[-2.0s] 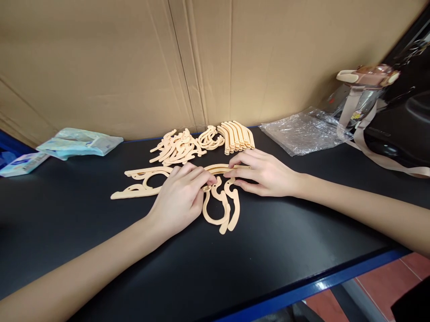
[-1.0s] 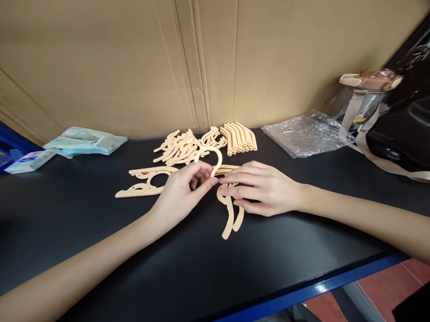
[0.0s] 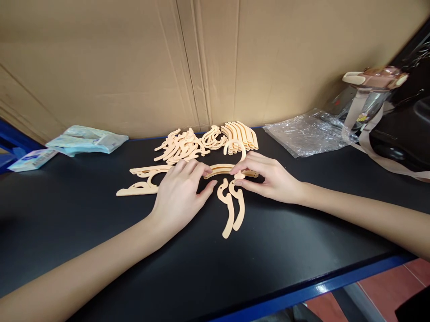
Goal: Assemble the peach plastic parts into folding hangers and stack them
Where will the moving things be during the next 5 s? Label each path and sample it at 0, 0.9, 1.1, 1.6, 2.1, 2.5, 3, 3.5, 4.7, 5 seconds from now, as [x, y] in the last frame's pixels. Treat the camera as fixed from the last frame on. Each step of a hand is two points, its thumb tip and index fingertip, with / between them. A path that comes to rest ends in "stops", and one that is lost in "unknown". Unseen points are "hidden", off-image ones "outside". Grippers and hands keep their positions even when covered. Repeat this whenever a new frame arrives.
peach plastic hanger hook: [243, 156] [235, 155] [234, 160] [232, 159] [245, 159] [249, 169] [248, 167] [238, 168] [235, 180] [234, 175]
long peach plastic hanger arm: [226, 172] [218, 181] [210, 200] [190, 206] [181, 230] [202, 227] [196, 228] [196, 198] [211, 204] [209, 198]
left hand: [211, 179]/[207, 175] [196, 162]/[205, 164] [203, 163]/[209, 172] [225, 185]/[220, 165] [229, 188]/[231, 190] [229, 197]/[229, 169] [215, 199]/[205, 202] [220, 195]/[216, 207] [236, 211]/[231, 218] [236, 205]/[230, 210]
right hand: [237, 181]/[231, 176] [246, 152]/[234, 152] [248, 152]/[232, 158] [244, 165]/[236, 171] [240, 174]/[236, 178] [238, 174]/[231, 168] [239, 170]/[236, 167] [238, 175]/[235, 170] [238, 191]/[235, 181] [237, 192]/[235, 185]

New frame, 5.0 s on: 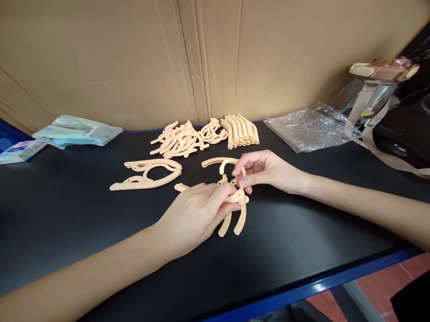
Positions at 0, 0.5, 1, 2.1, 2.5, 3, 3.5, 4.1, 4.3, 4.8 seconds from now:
peach plastic hanger hook: [235, 170] [244, 163] [242, 169] [242, 171] [243, 172] [242, 173] [242, 164] [215, 160] [207, 162] [214, 166]
long peach plastic hanger arm: [208, 193] [209, 191] [211, 189] [197, 196] [199, 197] [200, 199] [193, 197] [186, 210] [183, 215] [186, 215]
long peach plastic hanger arm: [225, 160] [225, 160] [225, 160] [225, 160] [225, 160] [225, 160] [225, 160] [231, 161] [236, 153] [235, 145]
left hand: [236, 201]/[230, 206] [233, 198]/[225, 208] [232, 199]/[226, 209] [229, 202]/[222, 206] [232, 202]/[229, 200] [232, 203]/[225, 212] [225, 191]/[222, 186] [220, 177]/[222, 180] [217, 174]/[219, 182] [223, 182]/[227, 186]
right hand: [238, 187]/[235, 180] [246, 179]/[239, 164] [243, 184]/[232, 173] [241, 185]/[233, 175] [242, 187]/[236, 177] [240, 190]/[236, 180] [238, 178]/[238, 163] [242, 162]/[241, 164] [248, 157]/[250, 156] [247, 157]/[244, 161]

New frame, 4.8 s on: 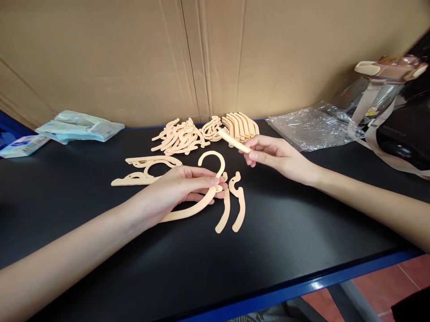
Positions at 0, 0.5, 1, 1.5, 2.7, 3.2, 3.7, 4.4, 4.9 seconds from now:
peach plastic hanger hook: [214, 164] [214, 166] [221, 167] [221, 170] [216, 138] [233, 136] [245, 174] [247, 174] [250, 170]
long peach plastic hanger arm: [186, 212] [180, 216] [184, 216] [187, 216] [212, 179] [220, 189] [237, 197] [237, 200] [245, 180]
long peach plastic hanger arm: [235, 143] [243, 183] [242, 183] [241, 185] [247, 161] [255, 166] [277, 172] [276, 176] [268, 176]
left hand: [222, 179]/[227, 184] [223, 178]/[224, 184] [228, 184]/[228, 189] [229, 188]/[225, 193] [229, 180]/[223, 165] [224, 190]/[231, 175] [221, 196]/[234, 194] [218, 195]/[236, 196] [227, 196]/[226, 195]
right hand: [247, 156]/[244, 159] [242, 193]/[246, 182] [238, 194]/[248, 180] [239, 196]/[246, 181] [240, 161]/[260, 168] [240, 168]/[246, 163] [247, 212]/[270, 187] [242, 220]/[263, 194] [245, 197]/[266, 187]

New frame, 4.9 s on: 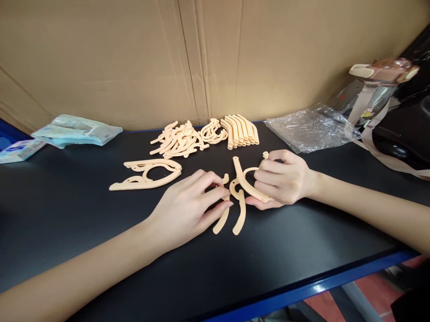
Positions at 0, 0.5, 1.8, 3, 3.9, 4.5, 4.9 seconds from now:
peach plastic hanger hook: [250, 173] [242, 182] [238, 184] [254, 182] [264, 176] [242, 189] [237, 180]
long peach plastic hanger arm: [245, 182] [238, 185] [235, 196] [244, 231] [241, 221] [243, 213] [234, 203]
long peach plastic hanger arm: [268, 178] [257, 179] [239, 176] [272, 188] [273, 181] [242, 182] [239, 170]
small notched peach hanger extension: [225, 206] [215, 186] hidden [207, 219] [206, 214] [205, 210] [202, 203]
left hand: [227, 199]/[226, 198] [212, 193]/[217, 188] [205, 184]/[194, 199] [223, 234]/[203, 234] [221, 224]/[204, 226] [221, 216]/[202, 217] [220, 208]/[201, 209]
right hand: [245, 200]/[266, 189] [237, 206]/[258, 192] [242, 207]/[240, 195] [238, 204]/[244, 190] [252, 176]/[254, 155] [241, 183]/[236, 188] [233, 214]/[237, 200]

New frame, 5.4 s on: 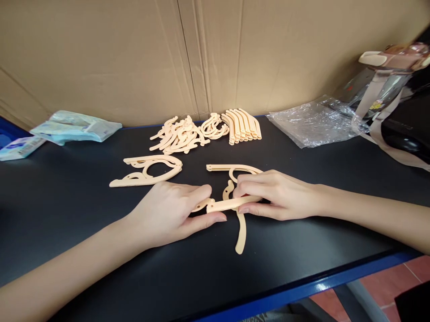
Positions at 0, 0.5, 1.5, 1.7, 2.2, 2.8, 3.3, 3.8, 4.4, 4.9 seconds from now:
peach plastic hanger hook: [236, 174] [244, 162] [259, 157] [260, 157] [262, 158] [262, 157] [260, 160] [254, 161] [255, 167] [253, 167]
long peach plastic hanger arm: [235, 203] [235, 202] [236, 201] [236, 201] [237, 200] [237, 202] [236, 201] [233, 209] [231, 211] [224, 206]
long peach plastic hanger arm: [240, 167] [247, 155] [267, 155] [268, 155] [271, 156] [272, 156] [271, 158] [267, 166] stops
small notched peach hanger extension: [200, 205] [200, 203] [201, 205] [201, 205] [200, 207] [202, 206] [199, 211] [209, 189] [218, 195] [227, 196]
left hand: [222, 216]/[195, 212] [222, 215]/[193, 212] [221, 211]/[197, 212] [220, 211]/[195, 212] [219, 211]/[192, 214] [220, 213]/[196, 215] [219, 212]/[197, 212] [201, 201]/[213, 210] [218, 217]/[209, 214] [208, 209]/[224, 202]
right hand: [241, 210]/[239, 208] [243, 208]/[245, 208] [242, 207]/[249, 208] [242, 208]/[249, 208] [242, 207]/[251, 207] [242, 210]/[251, 209] [241, 211]/[250, 209] [240, 197]/[246, 194] [244, 160]/[245, 169] [243, 162]/[245, 169]

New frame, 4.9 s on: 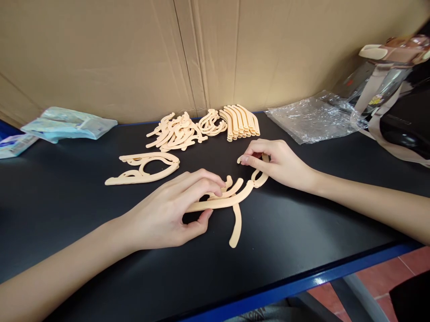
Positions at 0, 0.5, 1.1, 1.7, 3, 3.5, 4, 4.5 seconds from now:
peach plastic hanger hook: [251, 164] [237, 179] [225, 208] [212, 203] [193, 189] [204, 187] [203, 185] [204, 182]
long peach plastic hanger arm: [222, 203] [216, 203] [199, 210] [195, 196] [189, 182] [193, 179] [195, 170] [194, 167]
long peach plastic hanger arm: [266, 164] [255, 184] [237, 220] [220, 215] [204, 217] [209, 214] [213, 209] [217, 213]
small notched peach hanger extension: [224, 193] [212, 190] [206, 191] [212, 181] [205, 181] [209, 176] [209, 166] [207, 161]
small notched peach hanger extension: [237, 213] [237, 213] [237, 213] [236, 187] [277, 188] [264, 187] [262, 201] [265, 208]
left hand: [206, 206]/[221, 199] [199, 194]/[218, 199] [201, 185]/[216, 191] [205, 189]/[220, 184] [233, 212]/[232, 216] [234, 214]/[237, 217] [239, 211]/[237, 213] [243, 215]/[228, 227]
right hand: [241, 159]/[243, 166] [241, 178]/[244, 182] [241, 197]/[229, 195] [240, 168]/[239, 166] [258, 177]/[273, 171] [266, 192]/[271, 197] [260, 201]/[265, 210] [265, 212]/[270, 216]

